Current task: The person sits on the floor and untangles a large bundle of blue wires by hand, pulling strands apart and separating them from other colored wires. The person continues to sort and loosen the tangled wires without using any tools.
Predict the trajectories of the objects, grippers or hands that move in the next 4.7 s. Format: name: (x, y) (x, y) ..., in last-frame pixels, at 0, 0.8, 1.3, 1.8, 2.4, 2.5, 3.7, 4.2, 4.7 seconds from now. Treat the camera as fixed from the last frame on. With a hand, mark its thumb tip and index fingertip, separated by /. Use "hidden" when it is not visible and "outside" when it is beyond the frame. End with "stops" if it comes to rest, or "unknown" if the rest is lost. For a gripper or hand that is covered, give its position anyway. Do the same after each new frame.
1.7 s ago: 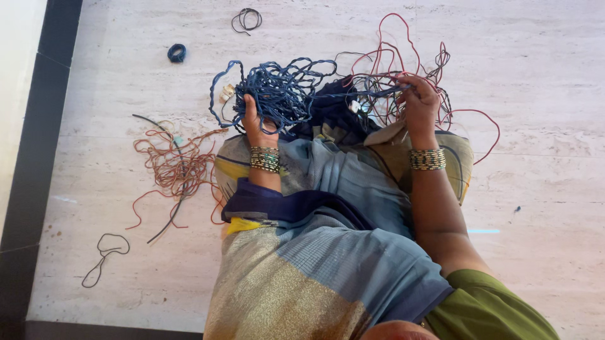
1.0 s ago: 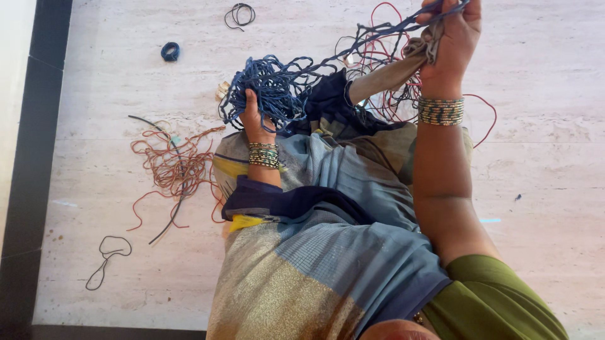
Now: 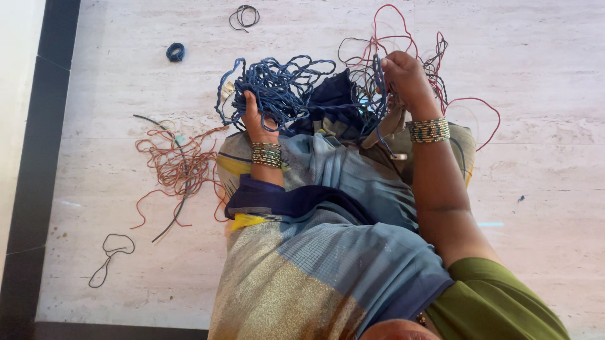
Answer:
blue twisted wire bundle: (269, 91) (272, 94) (272, 94) (290, 99) (270, 94) (274, 94) (283, 96) (267, 88) (300, 113)
beige cloth rag: (389, 123) (364, 161) (377, 141) (388, 91) (398, 77) (392, 78) (398, 104) (394, 110) (392, 114)
left hand: (247, 92)/(257, 84) (248, 94)/(252, 89) (249, 94)/(255, 88) (270, 97)/(271, 88) (252, 94)/(253, 83) (255, 93)/(256, 84) (256, 95)/(264, 84) (229, 100)/(241, 82) (292, 115)/(293, 106)
right hand: (382, 58)/(380, 68) (348, 139)/(352, 109) (373, 113)/(371, 98) (413, 46)/(417, 33) (408, 34)/(417, 27) (405, 29)/(413, 23) (370, 55)/(366, 36) (329, 134)/(329, 130) (401, 57)/(396, 50)

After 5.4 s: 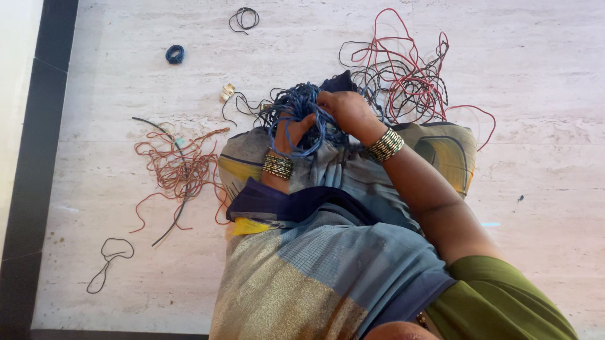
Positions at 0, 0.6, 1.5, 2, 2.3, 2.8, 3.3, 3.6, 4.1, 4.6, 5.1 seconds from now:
blue twisted wire bundle: (301, 113) (302, 114) (267, 55) (267, 59) (279, 70) (295, 101) (286, 96) (264, 95) (186, 104) (200, 127) (207, 130)
beige cloth rag: hidden hidden (372, 66) (412, 101) (366, 99) (368, 76) (360, 94) (360, 118) (373, 124) (383, 121) (412, 118)
left hand: (315, 115)/(312, 104) (319, 128)/(314, 125) (218, 59)/(234, 44) (242, 81)/(219, 47) (235, 83)/(243, 50) (257, 85)/(279, 70) (246, 90)/(266, 82) (222, 96)/(240, 78) (178, 81)/(182, 104) (216, 117)/(203, 121) (227, 129)/(210, 125)
right hand: (321, 107)/(322, 103) (312, 125)/(299, 115) (386, 64)/(384, 59) (407, 37)/(409, 12) (371, 54)/(368, 40) (380, 54)/(380, 37) (341, 109)/(331, 94) (378, 102)/(373, 91) (391, 102)/(387, 89) (404, 83)/(402, 76) (441, 76)/(439, 64)

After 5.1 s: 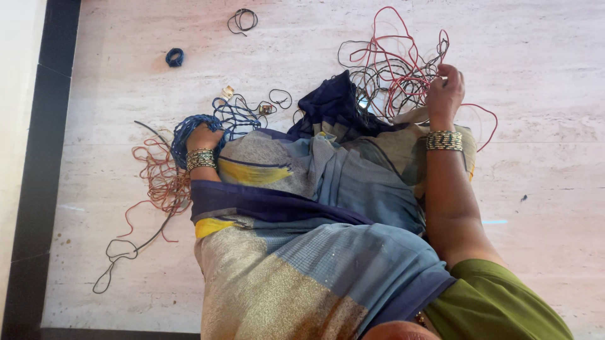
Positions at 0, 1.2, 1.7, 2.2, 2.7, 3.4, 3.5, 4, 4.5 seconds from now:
blue twisted wire bundle: (202, 132) (223, 123) stops
red and black wire tangle: (399, 77) (403, 81) (400, 80) (392, 81) (391, 83) (396, 89) (394, 90) (399, 94) (400, 94)
beige cloth rag: (413, 116) (402, 116) (393, 119) (384, 123) (410, 97) (318, 156) (318, 163) (315, 189) (329, 185)
left hand: (225, 128)/(209, 124) (180, 146)/(169, 128) (307, 84)/(306, 78) (306, 108)/(308, 90) (312, 104)/(312, 87) (337, 153)/(351, 124) (339, 156)/(354, 129) (350, 141)/(354, 108) (354, 133)/(350, 102)
right hand: (442, 74)/(441, 61) (397, 79)/(401, 78) (349, 106)/(354, 103) (397, 89)/(400, 72) (438, 63)/(444, 53) (306, 148)/(295, 141) (306, 154)/(294, 148) (307, 180)/(295, 179) (322, 177)/(310, 180)

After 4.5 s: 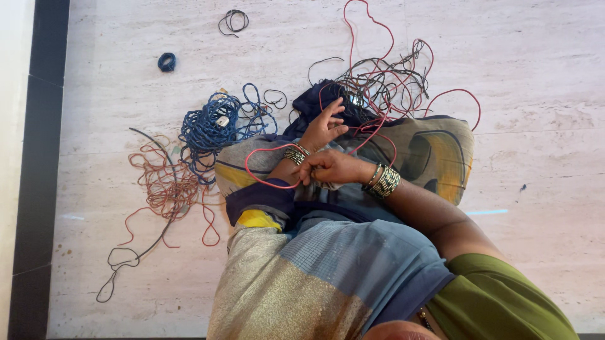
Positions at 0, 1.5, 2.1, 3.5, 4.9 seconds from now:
red and black wire tangle: (383, 90) (375, 87) (369, 65) (321, 57) (358, 66)
beige cloth rag: (323, 184) (372, 140) (385, 109) (418, 108) (390, 103)
left hand: (347, 131)/(341, 100) (341, 120)/(331, 92) (326, 109)/(308, 82) (269, 49)/(294, 28) (323, 63)/(319, 32)
right hand: (316, 176)/(304, 180) (368, 118)/(368, 94) (411, 42)/(408, 37) (413, 75)/(411, 71) (396, 59)/(399, 53)

